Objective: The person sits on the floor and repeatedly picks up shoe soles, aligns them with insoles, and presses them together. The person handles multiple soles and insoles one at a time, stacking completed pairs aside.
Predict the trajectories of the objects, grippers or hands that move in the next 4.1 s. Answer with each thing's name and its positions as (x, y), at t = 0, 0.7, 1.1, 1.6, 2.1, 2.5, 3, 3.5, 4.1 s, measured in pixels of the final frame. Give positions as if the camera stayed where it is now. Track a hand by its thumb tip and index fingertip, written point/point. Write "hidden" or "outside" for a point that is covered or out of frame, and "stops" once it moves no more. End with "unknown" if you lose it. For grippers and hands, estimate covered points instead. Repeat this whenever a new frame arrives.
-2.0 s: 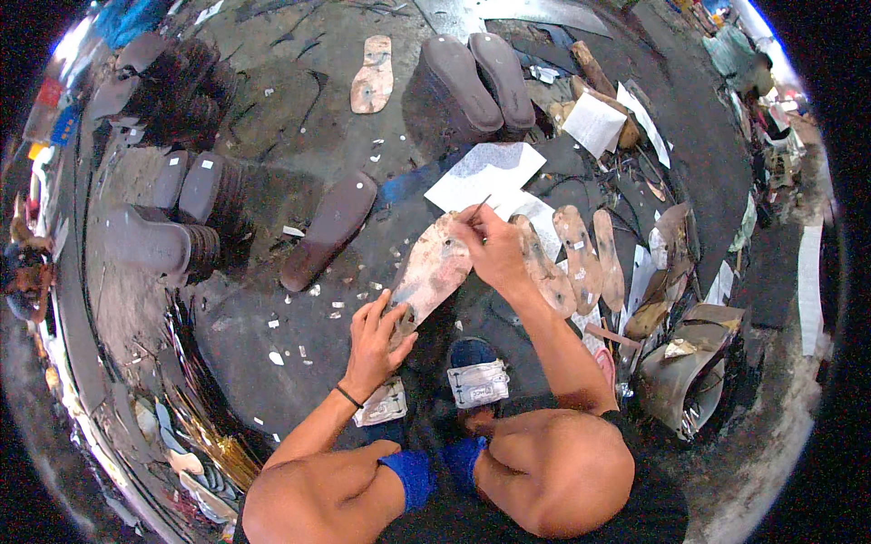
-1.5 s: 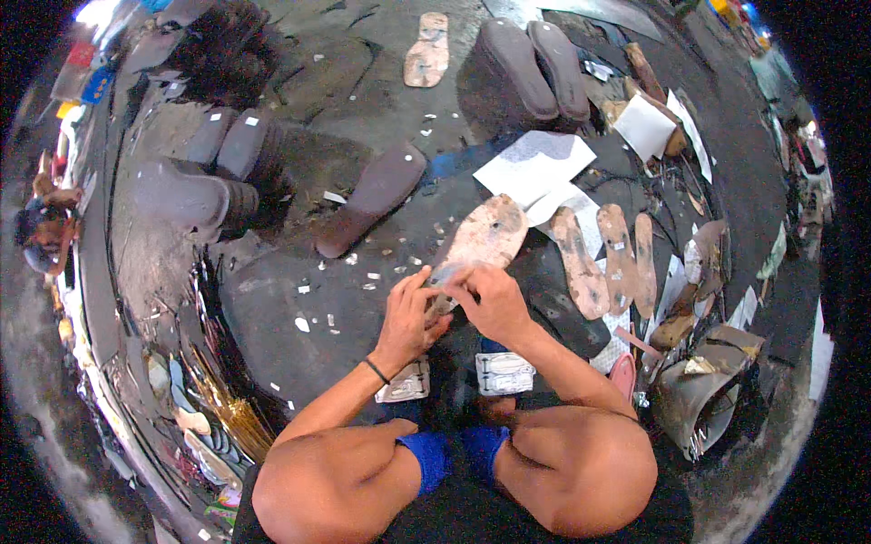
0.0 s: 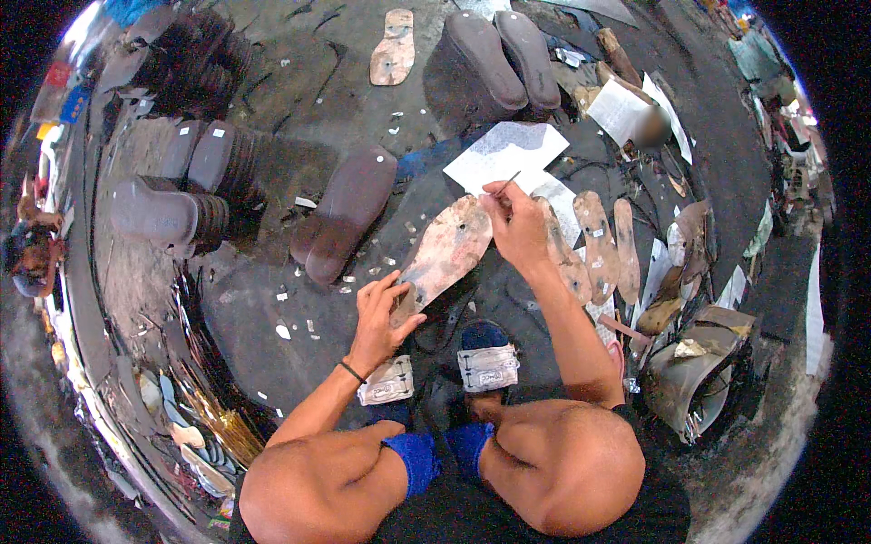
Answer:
worn beige insole template: (441, 254) (451, 245) (430, 255) (442, 257) (447, 246) (415, 226) (437, 263) (434, 261) (439, 254)
thin metal marking awl: (506, 184) (490, 193) (481, 198) (484, 199) (479, 200) (476, 201) (472, 202) (488, 199) hidden
left hand: (423, 320)/(407, 286) (414, 312)/(402, 281) (402, 316)/(390, 287) (418, 318)/(406, 289) (416, 317)/(402, 283) (388, 297)/(372, 268) (409, 320)/(400, 292) (409, 318)/(399, 289) (406, 315)/(395, 281)
right hand: (483, 200)/(487, 193) (429, 288)/(436, 282) (489, 205)/(486, 198) (486, 210)/(485, 201) (405, 269)/(411, 265) (435, 266)/(443, 262) (475, 221)/(474, 211) (464, 219)/(471, 214) (409, 288)/(415, 283)

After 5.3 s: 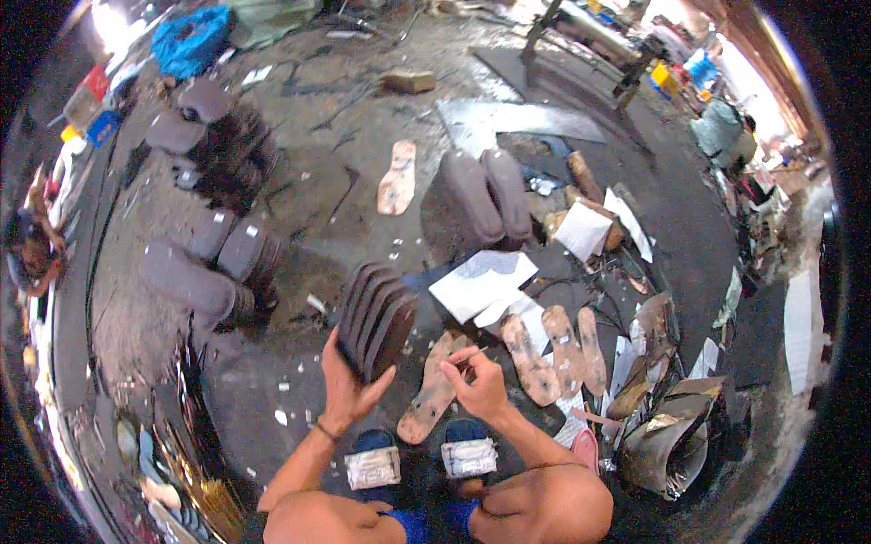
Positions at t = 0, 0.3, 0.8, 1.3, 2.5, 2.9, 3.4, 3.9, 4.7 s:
worn beige insole template: (434, 389) (434, 389) (434, 389) (434, 389) (434, 389) (434, 389) (434, 389) (440, 380) (419, 343)
stack of dark brown soles: (374, 321) (371, 342) (386, 314) (233, 207) (211, 237) stops
stack of dark brown soles: (470, 197) (470, 197) (470, 197) (470, 197) (448, 190) (432, 191) (317, 309) (333, 374) (352, 324)
left hand: (390, 372)/(344, 330) (370, 393)/(334, 349) (407, 338)/(392, 316) (221, 299)/(185, 312) (354, 324)/(326, 287) (374, 351)/(359, 318) (342, 347)/(334, 332) (338, 418)/(297, 377) (395, 378)/(384, 349)
right hand: (443, 365)/(451, 362) (447, 358)/(445, 354) (422, 390)/(428, 354) (308, 222)/(313, 228) (458, 222)/(469, 243) (423, 230)/(469, 233) (371, 374)/(376, 338) (463, 349)/(479, 330) (476, 304)/(474, 303)

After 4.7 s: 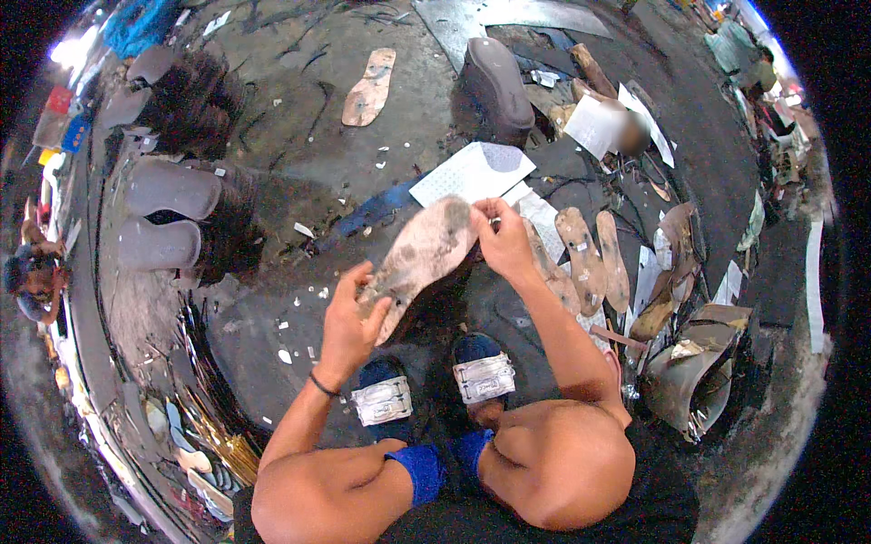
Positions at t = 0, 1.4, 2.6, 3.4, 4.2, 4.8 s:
worn beige insole template: (419, 258) (436, 259) (432, 267) (423, 255) (436, 270) (447, 255)
left hand: (394, 301)/(379, 270) (418, 329)/(401, 305) (415, 327)/(398, 301) (407, 318)/(384, 291) (422, 330)/(403, 300) (423, 324)/(404, 298)
right hand: (481, 209)/(479, 207) (404, 293)/(407, 288) (481, 225)/(487, 219) (424, 285)/(431, 280) (489, 235)/(492, 227) (401, 279)/(407, 277)

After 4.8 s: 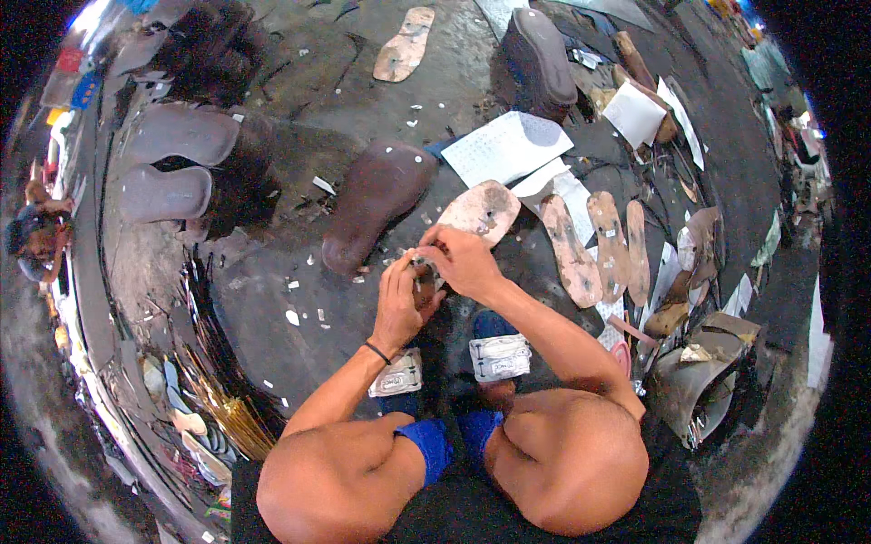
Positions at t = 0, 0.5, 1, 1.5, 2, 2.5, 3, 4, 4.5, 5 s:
worn beige insole template: (470, 223) (383, 199) (454, 236) (458, 236) (463, 233) (442, 231) (457, 235) (404, 189) (484, 269) (484, 269)
thin metal marking awl: hidden (510, 205) (518, 206) hidden hidden hidden hidden (456, 238) (520, 226) (540, 223)
stack of dark brown soles: (377, 205) (377, 205) (377, 205) (377, 205) (377, 205) (377, 205) (377, 205) (377, 205) (400, 197) (419, 183)
left hand: (438, 293)/(421, 264) (384, 251)/(353, 221) (435, 296)/(423, 264) (440, 295)/(433, 264) (435, 298)/(421, 270) (423, 287)/(406, 256) (438, 295)/(423, 264) (392, 257)/(362, 228) (410, 229)/(344, 182) (430, 238)/(369, 190)
right hand: (422, 244)/(429, 242) (496, 208)/(498, 205) (507, 212)/(510, 207) (497, 206)/(502, 204) (437, 262)/(443, 257) (507, 200)/(506, 194) (506, 205)/(511, 199) (441, 246)/(448, 240) (493, 233)/(498, 230) (507, 227)/(511, 225)

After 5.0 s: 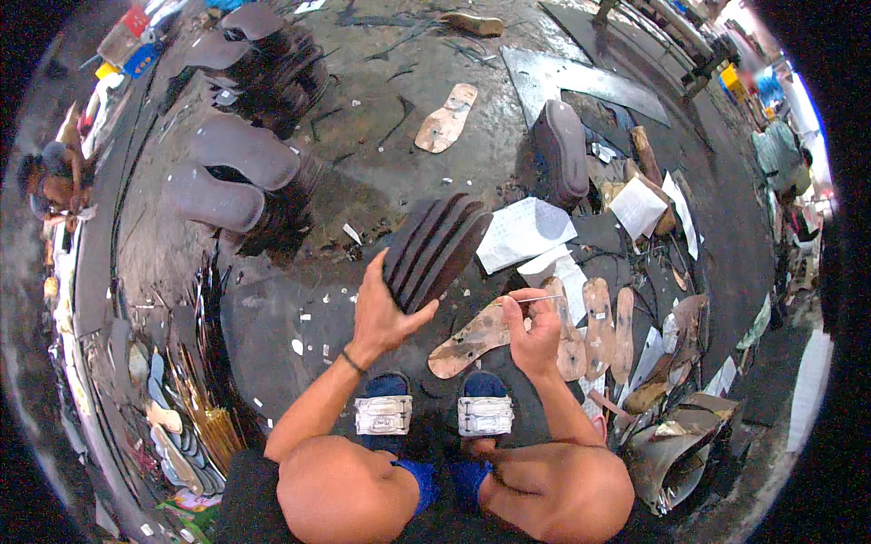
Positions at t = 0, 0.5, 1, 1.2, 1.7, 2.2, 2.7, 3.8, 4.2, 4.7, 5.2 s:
worn beige insole template: (476, 337) (476, 337) (476, 337) (476, 337) (476, 337) (476, 337) (560, 293) (458, 316) (452, 318) (464, 309) (441, 310)
thin metal marking awl: (533, 299) (509, 286) hidden hidden hidden hidden hidden hidden hidden hidden (538, 274)
stack of dark brown soles: (435, 252) (383, 301) (202, 147) (187, 166) stops
stack of dark brown soles: (562, 152) (562, 152) (562, 152) (562, 152) (527, 152) (399, 258) (440, 317) (380, 260) stops
left hand: (435, 301)/(389, 249) (374, 354)/(338, 301) (173, 155)/(184, 175) (167, 177)/(173, 183) (278, 291)/(256, 252) (424, 299)/(382, 257) (423, 354)/(404, 300) (422, 366)/(416, 339) (419, 371)/(415, 340) (421, 370)/(411, 345) (408, 359)/(400, 327)
right hand: (505, 300)/(508, 298) (488, 290)/(492, 290) (541, 242)/(534, 240) (583, 180)/(587, 185) (522, 181)/(551, 189) (444, 315)/(463, 285) (601, 282)/(616, 264) (505, 277)/(508, 272) (489, 286)/(493, 284) (429, 343)/(432, 338) (530, 278)/(528, 270)

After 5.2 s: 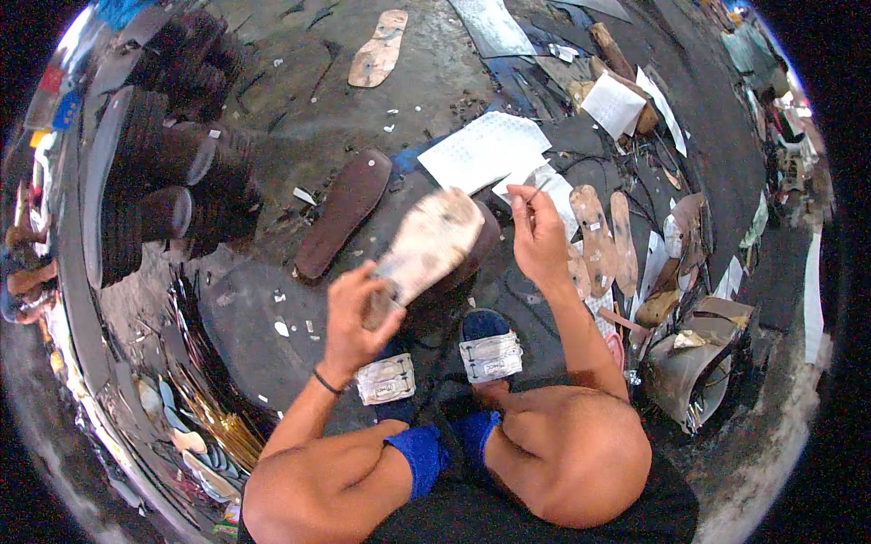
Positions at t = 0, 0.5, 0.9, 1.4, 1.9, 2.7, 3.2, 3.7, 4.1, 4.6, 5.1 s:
worn beige insole template: (425, 250) (444, 258) (439, 259) (449, 250) (439, 268) (439, 262) (443, 249) (379, 229) (441, 265) (436, 266) (410, 235)
thin metal marking awl: (524, 192) (487, 181) (482, 208) (488, 201) (494, 196) (494, 197) (497, 201) (501, 206) (482, 204) hidden hidden
left hand: (399, 313)/(381, 281) (418, 318)/(402, 287) (417, 315)/(403, 285) (411, 302)/(394, 273) (409, 323)/(396, 295) (415, 322)/(401, 291) (414, 320)/(400, 296) (368, 289)/(346, 264) (414, 320)/(404, 293) (415, 318)/(402, 292) (393, 301)/(370, 270)
right hand: (516, 198)/(513, 189) (486, 206)/(490, 201) (467, 215)/(473, 211) (424, 285)/(431, 279) (494, 213)/(489, 205) (475, 214)/(479, 209) (409, 283)/(417, 282) (495, 215)/(494, 209) (482, 225)/(482, 216) (418, 256)/(422, 251) (432, 269)/(438, 265)

